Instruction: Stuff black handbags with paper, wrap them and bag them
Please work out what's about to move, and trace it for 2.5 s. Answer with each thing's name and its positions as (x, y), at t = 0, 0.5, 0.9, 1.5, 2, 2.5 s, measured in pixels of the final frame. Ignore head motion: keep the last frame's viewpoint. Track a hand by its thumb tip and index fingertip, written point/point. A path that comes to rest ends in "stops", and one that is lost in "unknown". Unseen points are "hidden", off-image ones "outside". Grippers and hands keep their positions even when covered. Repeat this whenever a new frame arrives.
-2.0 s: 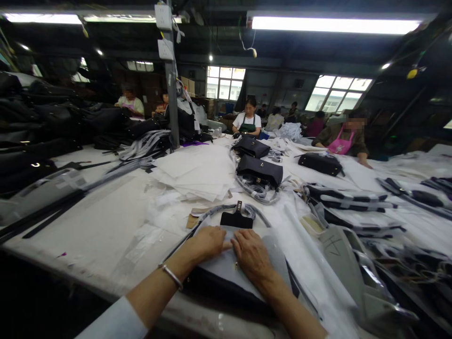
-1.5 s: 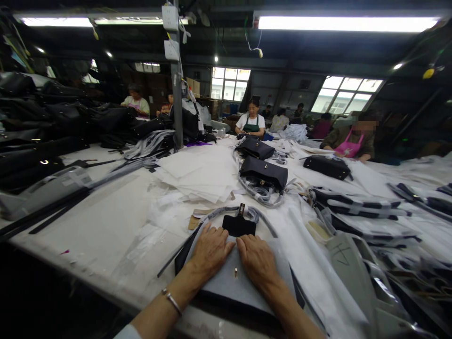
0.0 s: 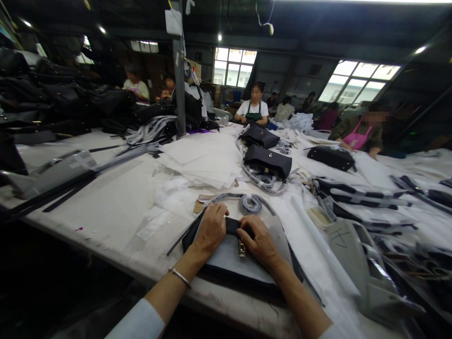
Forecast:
left hand: (219, 218)/(229, 216) (231, 251)/(244, 257) (242, 280)/(248, 263) (235, 276)/(246, 265) (234, 272)/(245, 261) (235, 269)/(248, 261)
right hand: (240, 230)/(242, 232) (236, 232)/(238, 228) (238, 232)/(238, 228) (240, 252)/(235, 257) (241, 249)/(238, 248) (322, 241)/(322, 231)

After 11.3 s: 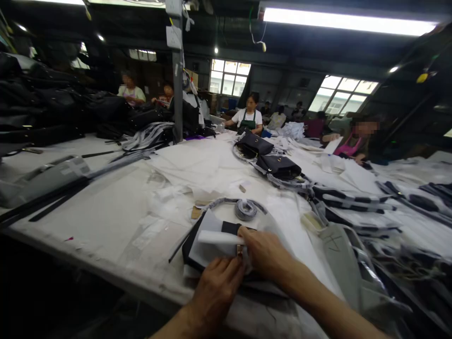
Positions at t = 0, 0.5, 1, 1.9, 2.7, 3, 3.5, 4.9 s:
black handbag with tissue-covered front: (234, 249) (237, 253) (240, 256) (241, 255) (241, 255) (242, 255) (241, 248) (240, 230)
white foam pad: (227, 242) (233, 249) (242, 255) (243, 262) (244, 263) (244, 261) (243, 253) hidden
left hand: (239, 276)/(248, 263) (239, 278)/(244, 270) (231, 282)/(245, 264) (233, 281)/(245, 264) (240, 287)/(250, 270) (244, 286)/(253, 268) (243, 273)/(252, 261) (223, 235)/(233, 222)
right hand: (252, 244)/(242, 239) (252, 253)/(241, 240) (252, 266)/(239, 246) (262, 282)/(245, 259) (264, 288)/(251, 269) (272, 299)/(261, 275) (263, 280)/(256, 262) (290, 268)/(285, 264)

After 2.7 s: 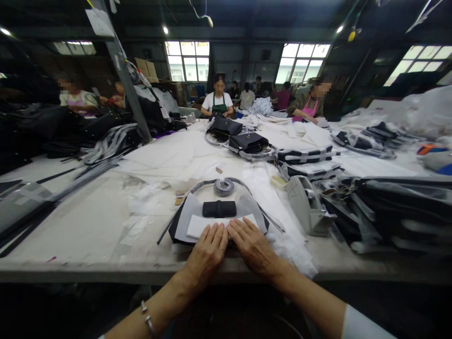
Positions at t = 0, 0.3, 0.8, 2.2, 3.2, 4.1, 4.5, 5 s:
black handbag with tissue-covered front: (219, 222) (220, 222) (219, 218) (212, 203) (205, 197) (203, 192) (204, 191) (205, 198)
translucent paper strip: hidden hidden hidden (266, 208) (241, 217) (243, 221) (245, 226) (241, 227)
left hand: (221, 245)/(228, 231) (226, 243)/(232, 229) (223, 235)/(230, 224) (198, 211)/(204, 198) (197, 205)/(198, 192) (196, 202)/(193, 189) (197, 200)/(194, 187) (197, 204)/(198, 192)
right hand: (239, 239)/(228, 229) (245, 244)/(235, 231) (239, 234)/(232, 224) (263, 221)/(259, 219) (226, 221)/(228, 205) (234, 214)/(232, 201) (243, 210)/(240, 211) (247, 210)/(243, 204)

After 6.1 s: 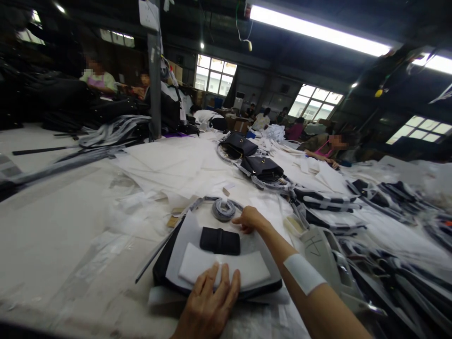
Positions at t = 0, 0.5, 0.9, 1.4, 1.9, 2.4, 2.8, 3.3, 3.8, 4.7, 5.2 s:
black handbag with tissue-covered front: (218, 262) (212, 263) (208, 267) (206, 269) (207, 266) (208, 265) (208, 266) (204, 267) (206, 265) (207, 269) (210, 273)
white foam pad: (224, 269) (213, 269) (209, 272) (209, 274) (210, 271) (212, 271) (210, 272) (204, 269) (205, 263) (209, 274) (208, 278)
translucent paper strip: (245, 217) (241, 221) (242, 220) (237, 233) (241, 224) (239, 222) (239, 230) (246, 274) (247, 293) (247, 320) (249, 299)
left hand: (230, 295)/(239, 275) (213, 294)/(227, 274) (212, 300)/(224, 279) (212, 304)/(223, 279) (214, 302)/(223, 277) (213, 300)/(223, 277) (210, 299)/(223, 276) (212, 298)/(231, 281) (232, 306)/(233, 291) (237, 314)/(248, 304) (240, 318)/(248, 308)
right hand: (232, 224)/(237, 223) (233, 226)/(237, 225) (238, 223)/(238, 216) (228, 238)/(230, 243) (242, 225)/(244, 219) (238, 227)/(243, 212) (243, 234)/(246, 214) (247, 277)/(240, 245) (248, 301)/(250, 278) outside unknown

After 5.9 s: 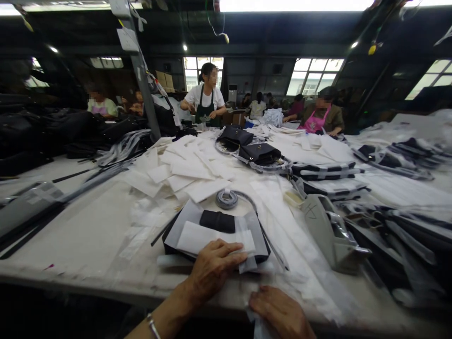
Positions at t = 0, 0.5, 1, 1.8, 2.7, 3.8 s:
translucent paper strip: (246, 247) (244, 241) (250, 246) (244, 246) (246, 257) (247, 261)
left hand: (237, 262)/(246, 256) (241, 274)/(249, 262) (237, 265)/(248, 260) (232, 261)/(248, 258) (246, 288)/(245, 262) (239, 271)/(250, 264)
right hand: (264, 316)/(250, 308) (242, 267)/(233, 275) (232, 212)/(230, 217) (266, 257)/(245, 246) (254, 270)/(244, 269) (256, 272)/(250, 284)

